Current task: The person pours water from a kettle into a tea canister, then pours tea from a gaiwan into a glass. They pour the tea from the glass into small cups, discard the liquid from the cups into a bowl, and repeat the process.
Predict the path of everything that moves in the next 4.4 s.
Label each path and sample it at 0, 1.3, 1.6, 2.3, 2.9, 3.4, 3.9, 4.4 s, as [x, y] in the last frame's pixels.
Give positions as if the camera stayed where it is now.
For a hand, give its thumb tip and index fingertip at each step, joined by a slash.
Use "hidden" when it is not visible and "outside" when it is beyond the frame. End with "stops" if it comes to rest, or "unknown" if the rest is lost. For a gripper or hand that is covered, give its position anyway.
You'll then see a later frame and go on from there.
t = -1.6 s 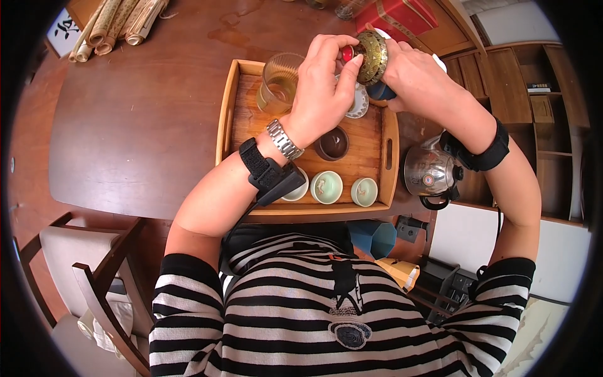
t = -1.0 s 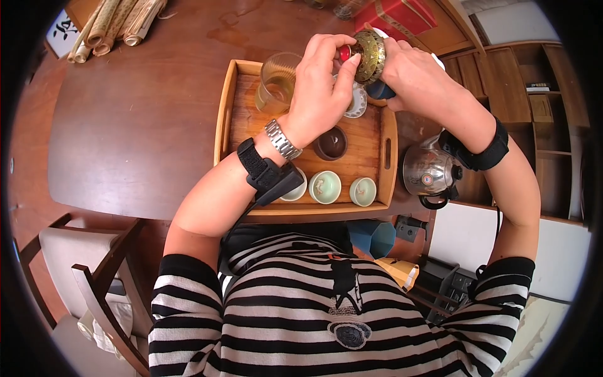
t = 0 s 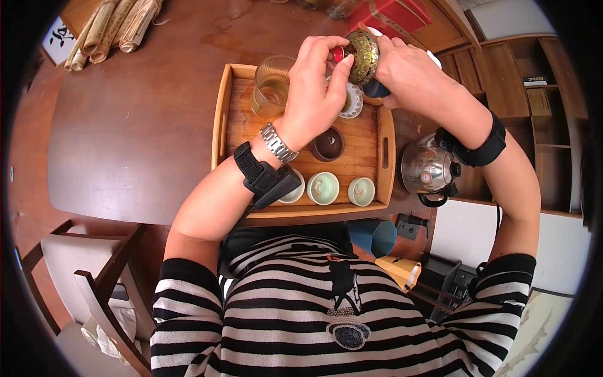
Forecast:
green-gold gaiwan lid with red knob: hidden [358, 55] [358, 55] [358, 56] [362, 62] [365, 77] [367, 90] [359, 101]
blue ceramic teapot: [375, 88] [376, 86] [375, 86] [379, 79] [398, 103] [386, 110] stops
right hand: [395, 92]/[382, 65] [395, 91]/[384, 62] [394, 90]/[384, 59] [390, 97]/[370, 62] [394, 108]/[420, 87] [381, 117]/[408, 97] [380, 122]/[405, 98] [381, 123]/[403, 96]

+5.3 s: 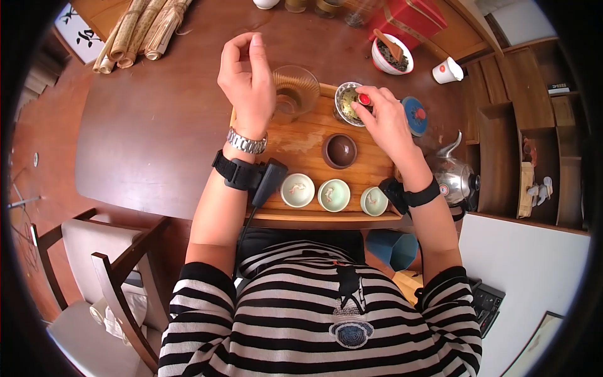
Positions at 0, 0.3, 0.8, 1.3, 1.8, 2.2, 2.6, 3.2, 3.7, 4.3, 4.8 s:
green-gold gaiwan lid with red knob: [354, 103] [354, 104] [355, 105] [355, 104] [355, 104] [355, 104] [358, 103] [357, 82] [335, 80] [325, 83] [319, 86]
patterned white-rimmed gaiwan bowl: [351, 106] [351, 106] [351, 106] [351, 106] [344, 106] [346, 105] [348, 104] [340, 89] [313, 89] [304, 92] [299, 94]
left hand: [261, 39]/[261, 37] [248, 42]/[251, 42] [245, 45]/[250, 47] [245, 45]/[250, 47] [246, 44]/[249, 45] [246, 43]/[250, 44] [265, 42]/[275, 52] [281, 46]/[296, 55] [285, 49]/[301, 61] stops
right hand: [357, 106]/[361, 93] [358, 102]/[361, 92] [359, 102]/[362, 92] [353, 103]/[364, 86] [344, 124]/[364, 97] [344, 119]/[363, 98] [346, 118]/[365, 97] [351, 104]/[363, 73] [343, 103]/[333, 66] [338, 101]/[312, 66] [335, 101]/[301, 67]

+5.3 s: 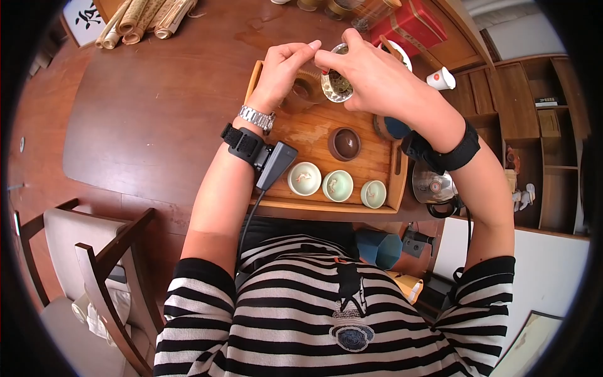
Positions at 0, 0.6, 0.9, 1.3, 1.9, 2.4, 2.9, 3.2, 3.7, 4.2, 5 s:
left hand: [313, 46]/[320, 56] [329, 72]/[328, 55] [334, 74]/[333, 62] [334, 74]/[330, 61] [332, 72]/[331, 60] [329, 70]/[328, 62] [329, 69]/[328, 59] [325, 69]/[328, 59] [325, 68]/[325, 58] stops
right hand: [353, 93]/[323, 63] [356, 93]/[326, 59] [359, 96]/[330, 62] [359, 93]/[329, 60] [359, 87]/[323, 57] [359, 83]/[320, 55] [356, 89]/[313, 53] [360, 82]/[317, 54] [339, 68]/[314, 54] [358, 75]/[310, 53] [340, 68]/[310, 55]

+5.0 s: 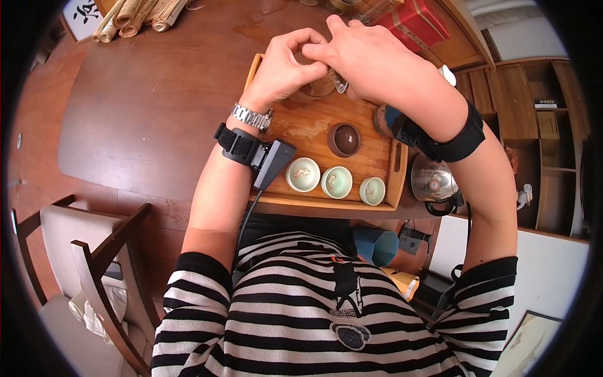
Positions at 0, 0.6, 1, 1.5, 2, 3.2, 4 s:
green-gold gaiwan lid with red knob: [338, 76] [341, 78] [364, 67] [376, 87] [363, 97] [360, 99] [366, 100]
patterned white-rimmed gaiwan bowl: [341, 83] [341, 83] [360, 69] [372, 87] [359, 99] stops
left hand: [326, 66]/[325, 54] [329, 68]/[328, 55] [335, 53]/[331, 45] [316, 37]/[322, 38] [307, 29]/[317, 36] [304, 27]/[314, 35] [305, 26]/[308, 35]
right hand: [342, 63]/[312, 49] [356, 79]/[318, 51] [365, 89]/[358, 52] [362, 102]/[383, 81] [349, 113]/[371, 94] [364, 103]/[370, 93] [294, 101]/[330, 54]

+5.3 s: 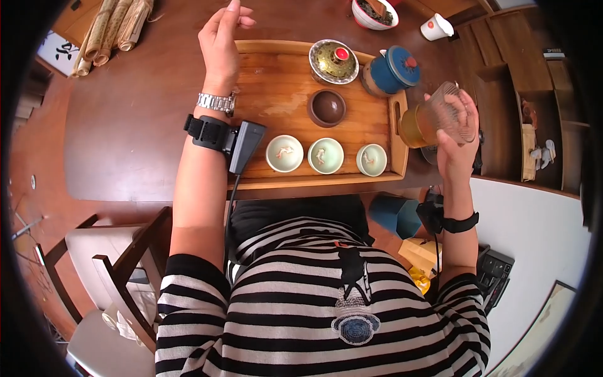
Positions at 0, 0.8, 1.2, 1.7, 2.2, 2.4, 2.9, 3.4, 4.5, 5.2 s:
ribbed glass pitcher: [437, 119] [422, 157] [420, 163] [415, 162] [410, 161] [409, 161] [415, 149] [366, 143] [351, 149] [330, 141]
left hand: [226, 7]/[245, 11] [244, 10]/[254, 16] [241, 10]/[251, 14] [242, 9]/[254, 14] [241, 9]/[253, 13] [240, 10]/[253, 14] [251, 6]/[259, 16] [252, 4]/[259, 16] unknown
right hand: [434, 133]/[460, 91] [415, 179]/[430, 132] [415, 184]/[427, 138] [414, 182]/[422, 137] [413, 184]/[415, 137] [413, 181]/[415, 137] [404, 175]/[418, 118] [378, 163]/[365, 109] [370, 163]/[345, 119] [346, 163]/[323, 105]

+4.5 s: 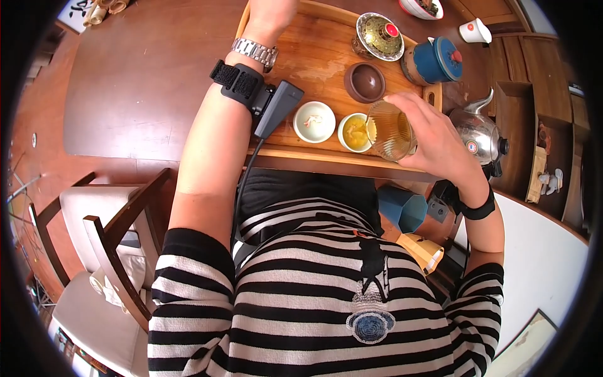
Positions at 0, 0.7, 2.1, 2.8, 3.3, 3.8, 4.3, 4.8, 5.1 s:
ribbed glass pitcher: [391, 130] [375, 117] [330, 125] [383, 16] [316, 5] stops
small brown clay bowl: [365, 82] [365, 82] [365, 82] [365, 82] [365, 82] [365, 82] [363, 82] [380, 87] [391, 89]
right hand: [405, 149]/[391, 97] [385, 145]/[376, 77] [352, 134]/[313, 95] [376, 40]/outside [303, 18]/outside [315, 19]/outside [363, 98]/[359, 63] [376, 106]/[371, 75] [398, 121]/[405, 97]

